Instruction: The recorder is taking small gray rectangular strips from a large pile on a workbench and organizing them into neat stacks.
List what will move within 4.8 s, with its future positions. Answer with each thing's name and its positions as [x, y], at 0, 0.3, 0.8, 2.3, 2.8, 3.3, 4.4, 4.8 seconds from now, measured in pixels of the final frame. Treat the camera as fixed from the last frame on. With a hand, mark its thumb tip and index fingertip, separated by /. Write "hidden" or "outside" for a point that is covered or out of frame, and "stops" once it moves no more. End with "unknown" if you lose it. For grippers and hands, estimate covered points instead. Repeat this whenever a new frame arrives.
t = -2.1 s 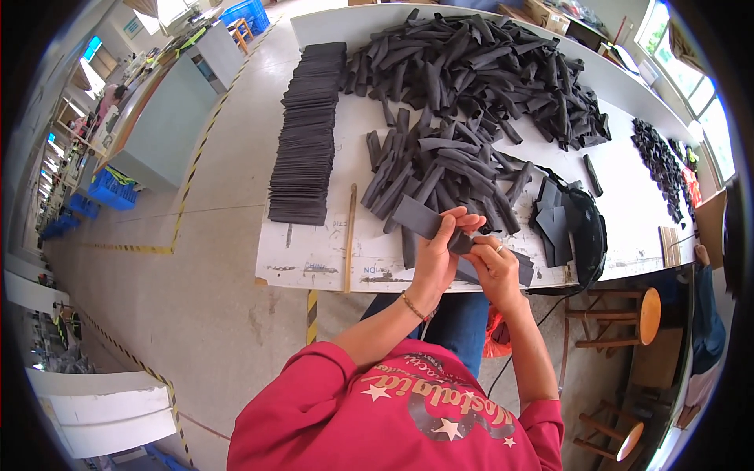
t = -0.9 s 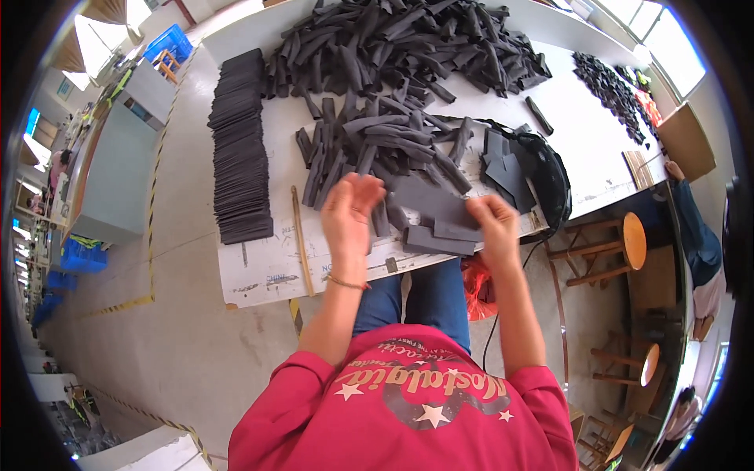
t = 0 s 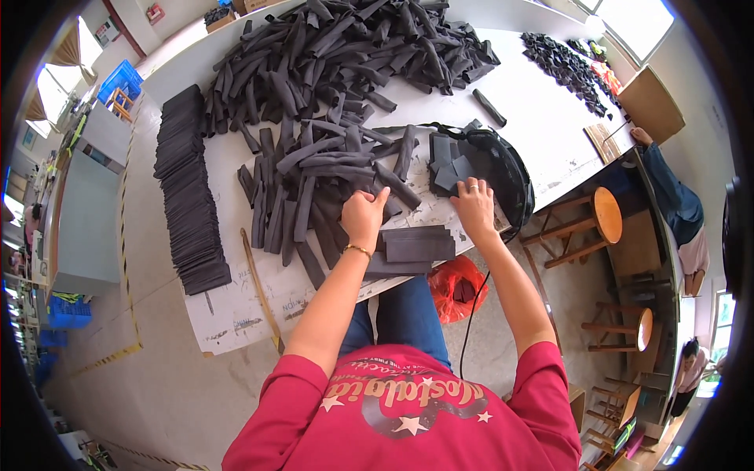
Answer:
gray fabric sleeve: hidden [389, 198] [331, 208] [307, 241] [296, 246] [295, 244] [305, 253] [302, 252]
flat black rectangular insert: hidden [464, 170] [406, 232] [358, 259] [352, 259] [347, 259] hidden hidden
left hand: [386, 192]/[373, 201] [387, 197]/[386, 202] [336, 211]/[334, 204] [342, 232]/[355, 227] [325, 235]/[341, 228] [303, 230]/[323, 223] [306, 234]/[325, 223] [299, 237]/[318, 222]
right hand: [457, 196]/[463, 182] [462, 190]/[463, 178] [409, 251]/[421, 235] [353, 268]/[357, 249] [359, 276]/[360, 266] [353, 271]/[356, 267] [358, 276]/[358, 269] [355, 268]/[354, 265]

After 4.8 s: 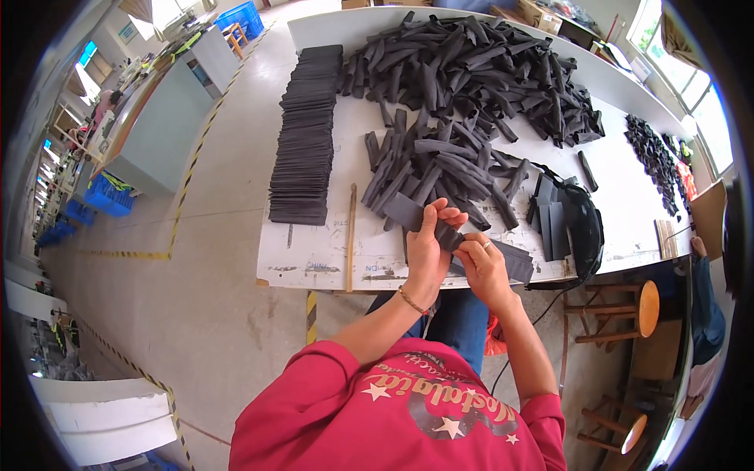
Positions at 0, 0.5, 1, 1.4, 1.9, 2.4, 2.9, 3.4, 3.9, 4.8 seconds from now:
gray fabric sleeve: [422, 220] [422, 220] [427, 224] [428, 225] [420, 221] [426, 225] [424, 226] [408, 214] [405, 219] [439, 252]
left hand: [427, 206]/[443, 201] [422, 203]/[438, 198] [409, 189]/[426, 186] [407, 190]/[424, 186] [399, 190]/[419, 181] [399, 190]/[418, 182] [398, 191]/[418, 184] [389, 185]/[407, 176] [388, 185]/[408, 180] [413, 210]/[429, 206]
right hand: [460, 252]/[462, 248] [457, 253]/[459, 249] [456, 255]/[458, 253] [455, 257]/[458, 254] [456, 246]/[458, 248] [480, 231]/[477, 231] [456, 251]/[466, 238] [458, 235]/[462, 235] [435, 264]/[439, 252] [478, 261]/[477, 264]

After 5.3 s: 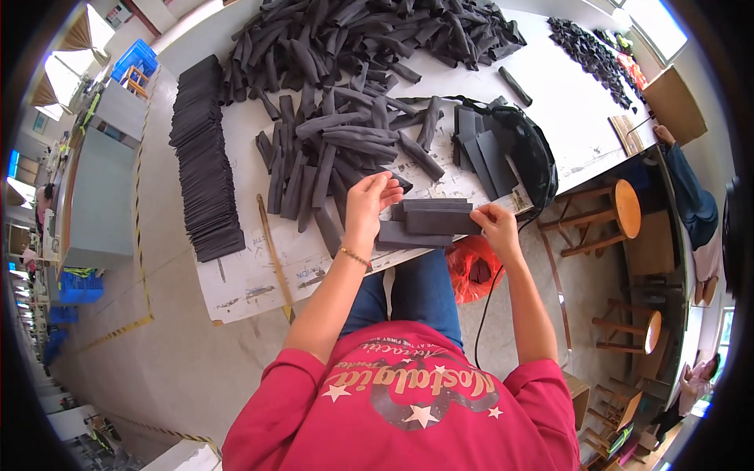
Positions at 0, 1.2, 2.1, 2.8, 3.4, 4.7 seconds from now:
gray fabric sleeve: [422, 157] [416, 164] [332, 197] [348, 203] [312, 206] [308, 212]
flat black rectangular insert: hidden [474, 153] [415, 225] [418, 217] [374, 226] [377, 222]
left hand: [382, 174]/[389, 175] [411, 158]/[404, 153] [342, 196]/[334, 181] [345, 193]/[344, 187] [354, 197]/[370, 191] [315, 192]/[337, 180]
right hand: [473, 214]/[474, 214] [478, 173]/[486, 168] [419, 241]/[418, 211] [408, 228]/[402, 208] [368, 236]/[374, 211] [383, 239]/[384, 233]

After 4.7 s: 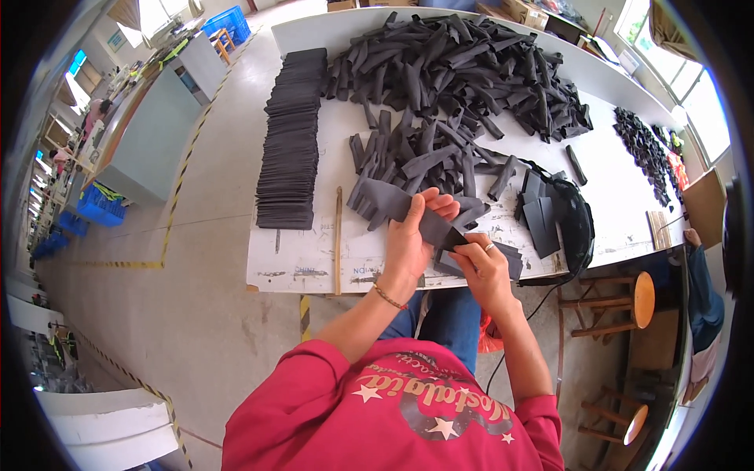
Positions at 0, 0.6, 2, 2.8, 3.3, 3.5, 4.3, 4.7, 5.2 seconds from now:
gray fabric sleeve: [403, 212] [407, 217] [413, 217] [510, 255] stops
gray fabric sleeve: hidden hidden hidden [464, 206] [452, 193] [446, 200] [449, 212] [454, 240] [494, 261]
flat black rectangular insert: hidden hidden hidden hidden [530, 211] [527, 216] [514, 227] [488, 251] hidden
left hand: [418, 197]/[436, 194] [429, 211]/[448, 210] [419, 207]/[442, 202] [466, 220]/[458, 212] [444, 200]/[444, 201] [437, 201]/[442, 206] [443, 222]/[444, 211] [447, 245]/[454, 235] [479, 254]/[484, 255]
right hand: [456, 256]/[460, 251] [450, 252]/[455, 248] [455, 235]/[450, 241] [521, 255]/[531, 249] [531, 233]/[535, 227] [529, 234]/[533, 228] [505, 245]/[518, 227] [494, 261]/[487, 236] [521, 281]/[523, 270]

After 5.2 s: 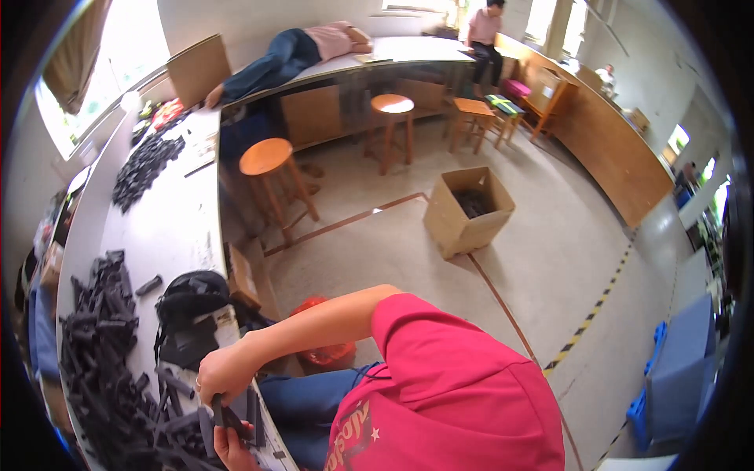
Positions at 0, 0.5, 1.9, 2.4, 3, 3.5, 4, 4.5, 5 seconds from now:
gray fabric sleeve: [227, 422] [236, 410] [198, 404] [198, 424] [214, 459] [226, 462] outside outside outside
flat black rectangular insert: hidden hidden [233, 371] [229, 396] [227, 417] [235, 441] [238, 445] [241, 452] [234, 453]
left hand: [231, 426]/[231, 419] [237, 416]/[236, 413] [221, 396]/[205, 380] [204, 420]/[194, 407] [215, 453]/[213, 448] [234, 454]/[237, 458] outside outside outside/[229, 469]
right hand: [229, 407]/[221, 404] [242, 394]/[234, 390] [209, 374]/[222, 377] [210, 396]/[218, 396] [234, 411]/[216, 410] [249, 439]/[222, 436] [249, 442]/[235, 439] [250, 448]/[231, 450] [239, 445]/[227, 452]

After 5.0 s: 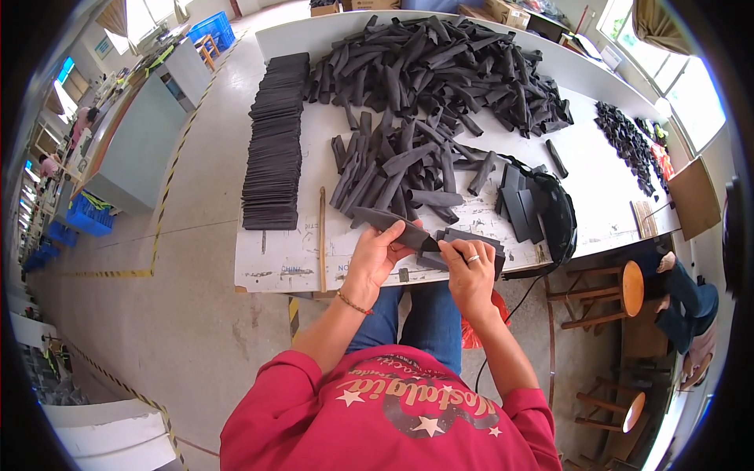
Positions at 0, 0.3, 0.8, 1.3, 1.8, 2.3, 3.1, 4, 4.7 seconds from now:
gray fabric sleeve: [392, 227] [388, 221] [371, 225] [372, 225] [379, 226] [384, 226] [380, 224] [393, 238] [471, 250]
flat black rectangular insert: [438, 247] [439, 244] [421, 254] [419, 248] hidden hidden hidden hidden hidden
left hand: [402, 222]/[403, 220] [410, 223]/[409, 216] [399, 220]/[407, 216] [399, 219]/[414, 214] [401, 221]/[416, 215] [390, 212]/[406, 204] [387, 212]/[403, 202] [360, 210]/[371, 203] [419, 207]/[419, 198]
right hand: [447, 256]/[444, 242] [432, 257]/[438, 232] [421, 267]/[428, 247] [423, 267]/[431, 256] [425, 266]/[429, 255] [428, 255]/[431, 251] [422, 254]/[424, 249] [423, 243]/[430, 242] [498, 248]/[505, 243]

